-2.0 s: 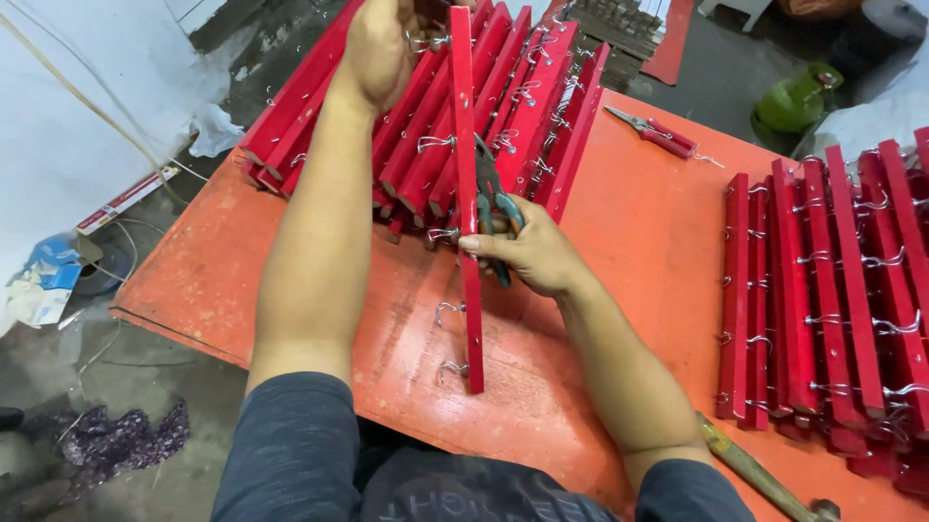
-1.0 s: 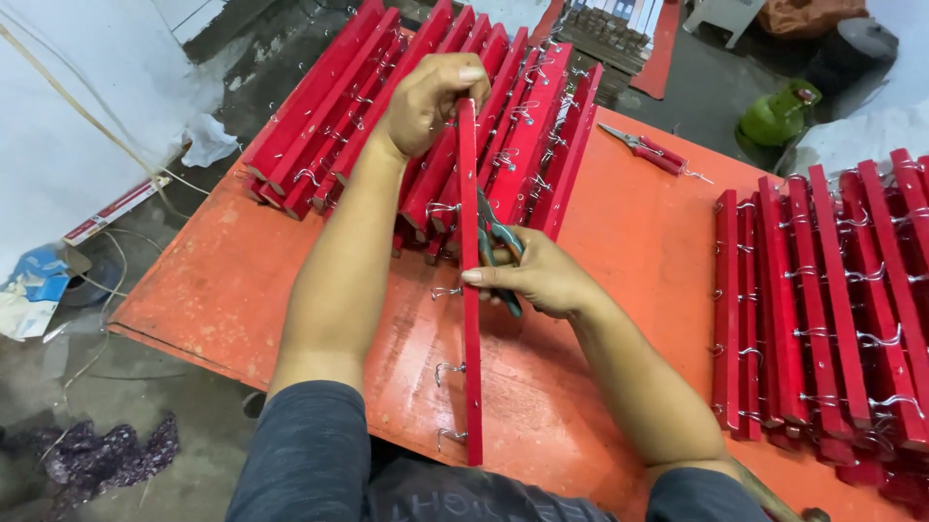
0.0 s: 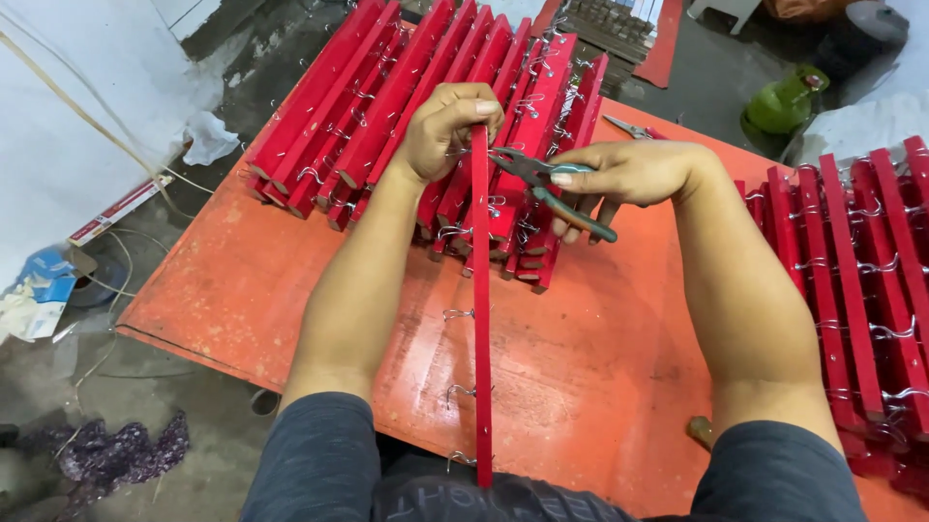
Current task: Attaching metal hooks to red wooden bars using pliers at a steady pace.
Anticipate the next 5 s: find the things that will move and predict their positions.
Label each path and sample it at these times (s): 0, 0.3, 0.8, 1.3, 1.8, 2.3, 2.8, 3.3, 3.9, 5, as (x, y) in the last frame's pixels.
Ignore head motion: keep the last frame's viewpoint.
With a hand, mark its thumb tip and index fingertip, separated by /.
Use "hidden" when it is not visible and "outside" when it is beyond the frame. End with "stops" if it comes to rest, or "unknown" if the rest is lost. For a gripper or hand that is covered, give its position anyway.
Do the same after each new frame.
teal-handled pliers: (543, 180) (550, 176) (545, 183) (508, 220) (508, 244) (517, 238) (510, 94) (457, 61) (400, 51) (373, 65)
red wooden bar with hooks: (482, 302) (483, 304) (477, 312) (471, 312) (473, 308) (487, 274) (469, 133) (417, 93) (374, 59) (346, 82)
left hand: (487, 106)/(490, 132) (492, 112)/(495, 134) (488, 116)/(495, 133) (486, 117)/(494, 136) (445, 70)/(487, 115) (463, 97)/(449, 89) (480, 158)/(450, 120) (413, 110)/(399, 94) (369, 70)/(351, 65) (358, 82)/(356, 76)
right hand: (551, 178)/(555, 207) (555, 178)/(571, 205) (545, 172)/(546, 206) (521, 196)/(501, 231) (501, 246)/(494, 265) (488, 263)/(502, 257) (472, 96)/(483, 118) (417, 65)/(433, 85) (370, 53)/(380, 66) (352, 75)/(361, 78)

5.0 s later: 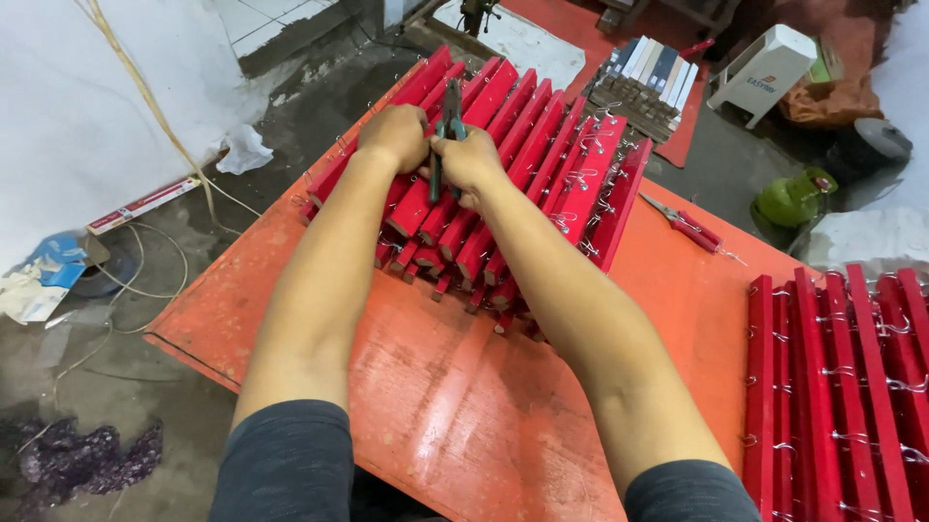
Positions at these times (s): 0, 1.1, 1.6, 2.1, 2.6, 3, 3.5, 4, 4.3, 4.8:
teal-handled pliers: (449, 128) (730, 296) outside outside outside outside outside (729, 332) (694, 284) (711, 290)
red wooden bar with hooks: (411, 133) (434, 151) stops
red wooden bar with hooks: hidden hidden outside outside outside outside (863, 369) (698, 353) (658, 350) (666, 336)
left hand: (430, 141)/(427, 134) (703, 247)/(692, 237) (875, 429)/(874, 419) outside/(921, 421) outside outside (837, 340)/(816, 353) (660, 370)/(650, 380) (632, 375)/(620, 384) (604, 341)/(613, 344)
right hand: (429, 134)/(433, 137) (707, 310)/(701, 303) outside outside outside outside outside (749, 294)/(690, 288) (685, 286)/(663, 282) (683, 281)/(679, 281)

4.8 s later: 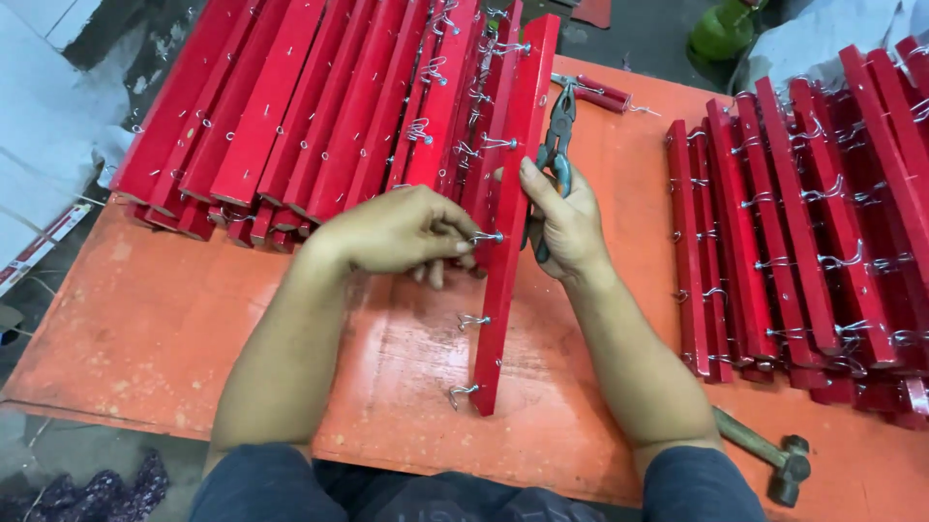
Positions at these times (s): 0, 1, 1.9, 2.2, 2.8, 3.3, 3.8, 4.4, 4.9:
teal-handled pliers: (555, 157) (497, 191) (464, 219) (456, 225) (446, 230) (465, 220) (478, 186) (486, 170) (484, 175)
red wooden bar with hooks: (511, 225) (464, 236) (436, 284) (425, 290) (413, 293) (404, 299) (414, 303) (414, 303) (407, 304)
left hand: (464, 248)/(481, 248) (433, 110)/(438, 79) (353, 51)/(446, 85) (330, 37)/(429, 95) (359, 58)/(408, 108) (367, 72)/(400, 116) (387, 73)/(417, 124) (388, 76)/(418, 120) (385, 77)/(408, 126)
right hand: (519, 156)/(523, 157) (460, 222)/(465, 202) (436, 255)/(435, 224) (426, 265)/(429, 244) (417, 273)/(425, 258) (466, 252)/(458, 244) (497, 190)/(489, 214) (502, 174)/(496, 197) (483, 151)/(505, 206)

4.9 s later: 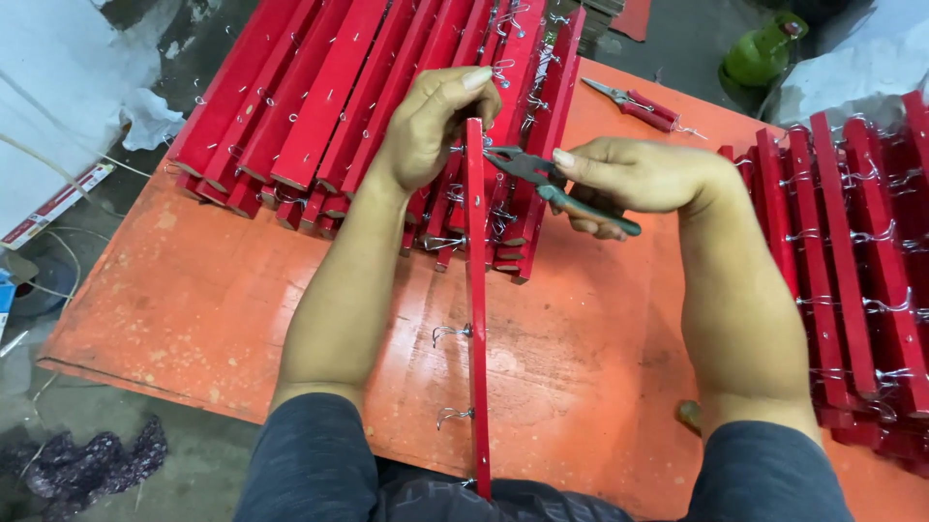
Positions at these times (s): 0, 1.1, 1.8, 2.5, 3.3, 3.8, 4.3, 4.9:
teal-handled pliers: (552, 181) (534, 198) (566, 177) (551, 192) (575, 228) (578, 221) (565, 220) (513, 251)
red wooden bar with hooks: (478, 304) (503, 268) (526, 248) (517, 269) (496, 262) (500, 261) (489, 249) (482, 242)
left hand: (482, 75)/(490, 125) (441, 36)/(509, 56) (502, 91)/(567, 104) (562, 159)/(564, 99) (532, 158)/(545, 85) (539, 166)/(553, 87) (521, 147)/(536, 79) (506, 129)/(519, 74)
right hand: (556, 158)/(567, 214) (508, 237)/(515, 230) (531, 224)/(535, 210) (522, 240)/(525, 219) (592, 235)/(580, 255) (589, 221)/(589, 255) (568, 201)/(578, 253) (527, 228)/(523, 300)

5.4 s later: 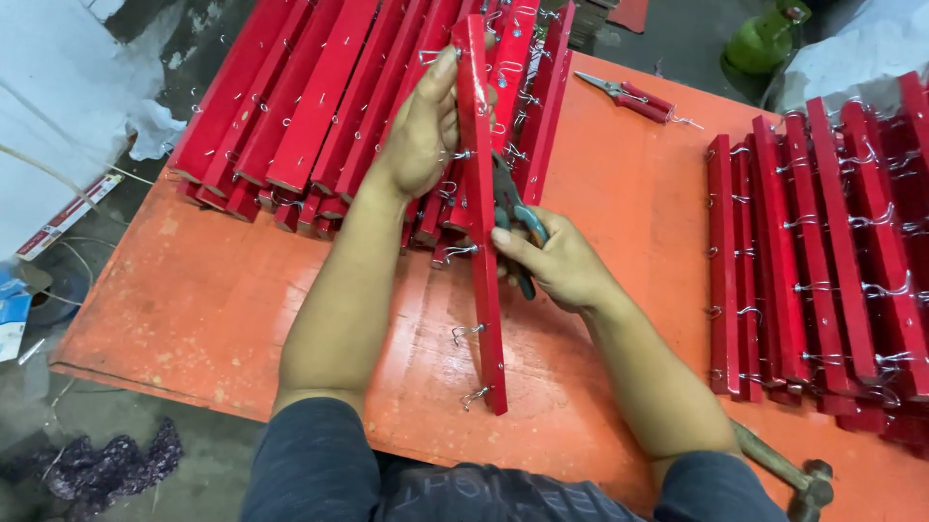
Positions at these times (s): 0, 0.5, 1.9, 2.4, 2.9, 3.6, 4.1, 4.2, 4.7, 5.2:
teal-handled pliers: (511, 215) (563, 140) (550, 166) (544, 165) (562, 172) (555, 218) (547, 226) (537, 236) (508, 255) (540, 207)
red wooden bar with hooks: (482, 220) (525, 173) (515, 170) (508, 169) (498, 171) (492, 167) (486, 167) (483, 166) (482, 169) (471, 169)
left hand: (445, 60)/(496, 42) (499, 95)/(526, 59) (506, 123)/(550, 99) (525, 150)/(518, 73) (535, 176)/(546, 109) (522, 170)/(538, 108) (510, 158)/(522, 109) (505, 155)/(517, 108) (497, 135)/(517, 110) (451, 54)/(495, 66)
right hand: (493, 234)/(498, 243) (534, 159)/(536, 168) (504, 214)/(516, 169) (499, 218)/(514, 174) (563, 184)/(549, 199) (562, 224)/(557, 243) (545, 200)/(562, 252) (539, 206)/(556, 276) (508, 241)/(507, 287) (527, 230)/(514, 227)

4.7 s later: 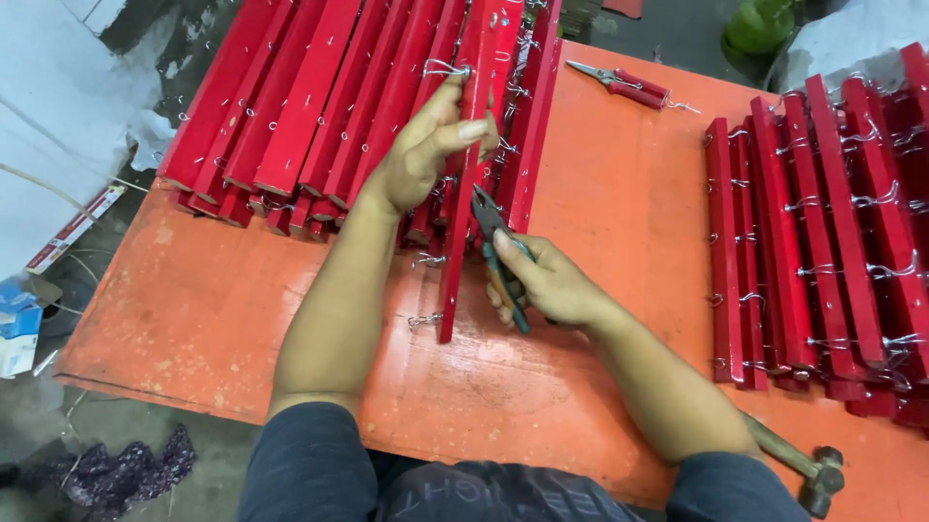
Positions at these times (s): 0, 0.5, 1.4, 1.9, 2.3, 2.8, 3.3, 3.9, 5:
teal-handled pliers: (498, 249) (528, 199) (591, 125) (624, 155) (607, 163) (559, 156) (524, 156) (532, 147) (550, 141)
red wooden bar with hooks: (466, 162) (455, 163) (587, 158) (637, 116) (579, 128) (523, 126) (485, 126) (442, 131) (452, 140)
left hand: (478, 127)/(500, 101) (427, 46)/(475, 57) (472, 137)/(485, 40) (530, 173)/(502, 117) (541, 222)/(505, 179) (511, 150)/(506, 64) (490, 152)/(483, 62) (447, 137)/(437, 58) (485, 154)/(469, 92)
right hand: (497, 235)/(499, 281) (514, 222)/(503, 220) (598, 121)/(551, 125) (665, 116)/(575, 96) (600, 128)/(562, 119) (522, 188)/(543, 196) (481, 202)/(507, 198) (519, 191)/(538, 185) (551, 160)/(599, 184)

